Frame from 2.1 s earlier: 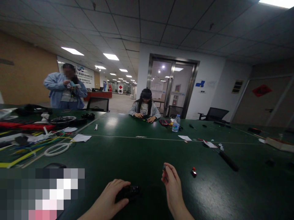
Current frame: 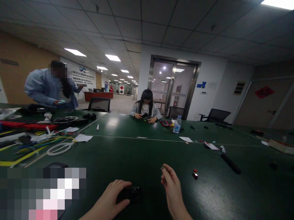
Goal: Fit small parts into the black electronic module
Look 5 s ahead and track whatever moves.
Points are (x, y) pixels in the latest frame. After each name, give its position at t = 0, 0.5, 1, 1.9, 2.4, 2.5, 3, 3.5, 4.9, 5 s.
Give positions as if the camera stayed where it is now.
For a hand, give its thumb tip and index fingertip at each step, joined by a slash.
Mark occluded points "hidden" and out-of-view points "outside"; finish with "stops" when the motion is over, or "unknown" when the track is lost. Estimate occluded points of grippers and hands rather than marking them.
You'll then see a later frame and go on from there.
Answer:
small silver metal part: (162, 168) (162, 168) (163, 168) (162, 167) (162, 167) (162, 168) (158, 168) (154, 169) (134, 194) (134, 195)
right hand: (163, 168)/(163, 165) (163, 168)/(163, 166) (165, 167)/(162, 166) (163, 168)/(162, 166) (165, 167)/(162, 167) (164, 168)/(161, 166) (159, 169)/(158, 167) (155, 172)/(155, 167) (138, 203)/(131, 194) (139, 203)/(132, 192)

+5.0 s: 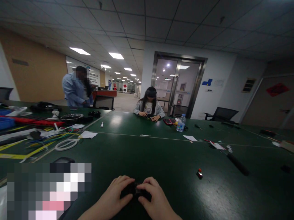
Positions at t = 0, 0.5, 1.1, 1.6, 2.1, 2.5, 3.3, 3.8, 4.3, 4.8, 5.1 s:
right hand: (142, 200)/(136, 188) (142, 196)/(140, 180) (142, 196)/(140, 184) (144, 195)/(140, 184) (143, 196)/(140, 185) (141, 194)/(138, 186) (141, 195)/(137, 187) (140, 196)/(136, 189) (141, 194)/(137, 187) stops

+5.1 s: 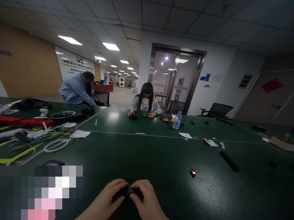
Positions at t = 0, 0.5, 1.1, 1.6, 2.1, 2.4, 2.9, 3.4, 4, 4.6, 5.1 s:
small silver metal part: (131, 190) (146, 177) (158, 169) (158, 168) (157, 169) (157, 169) (157, 171) (151, 175) (131, 190) (130, 192) (130, 193)
left hand: (120, 197)/(129, 185) (120, 197)/(129, 185) (121, 198)/(129, 186) (121, 198)/(129, 186) (121, 197)/(130, 185) (121, 198)/(129, 185) (121, 198)/(129, 186) (121, 198)/(129, 185) (121, 198)/(129, 186) (122, 198)/(131, 189) (122, 197)/(131, 192)
right hand: (134, 196)/(130, 189) (145, 180)/(144, 173) (159, 171)/(158, 165) (161, 169)/(158, 165) (159, 169)/(158, 164) (160, 170)/(158, 165) (160, 170)/(156, 167) (153, 173)/(150, 170) (134, 194)/(129, 189) (132, 198)/(128, 190) (133, 198)/(130, 190)

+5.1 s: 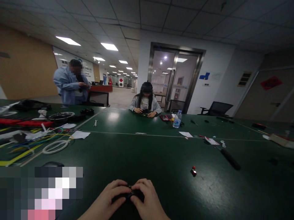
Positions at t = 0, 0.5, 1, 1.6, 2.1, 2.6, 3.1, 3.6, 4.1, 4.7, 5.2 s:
left hand: (122, 198)/(131, 192) (122, 198)/(131, 192) (123, 198)/(131, 193) (123, 198)/(132, 194) (123, 198)/(131, 194) (122, 199)/(129, 186) (122, 200)/(130, 186) (122, 197)/(129, 183) (122, 200)/(127, 187) (121, 198)/(126, 190) (122, 199)/(128, 186)
right hand: (134, 199)/(130, 190) (134, 200)/(130, 191) (134, 200)/(131, 191) (135, 200)/(131, 191) (134, 199)/(131, 191) (135, 201)/(131, 191) (135, 200)/(130, 191) (136, 199)/(133, 186) stops

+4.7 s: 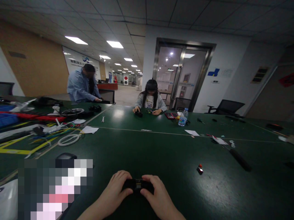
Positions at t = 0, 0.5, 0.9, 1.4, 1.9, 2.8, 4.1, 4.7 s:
small silver metal part: (138, 185) (138, 184) (138, 184) (138, 185) (144, 179) (163, 165) (167, 164) (168, 163)
right hand: (144, 192)/(142, 178) (144, 191)/(141, 180) (142, 189)/(138, 182) (142, 191)/(138, 184) (146, 181)/(143, 175) (165, 166)/(164, 161) (170, 164)/(167, 161) (172, 164)/(168, 160)

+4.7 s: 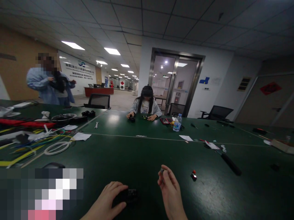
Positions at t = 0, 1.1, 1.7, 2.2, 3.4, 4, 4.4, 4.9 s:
small silver metal part: (162, 170) (160, 172) (160, 172) (160, 172) (138, 191) (131, 197) stops
right hand: (165, 171)/(162, 167) (162, 172)/(160, 168) (163, 172)/(160, 168) (164, 172)/(160, 169) (139, 194)/(137, 187) (135, 204)/(130, 196) (135, 207)/(129, 196) (136, 209)/(131, 192)

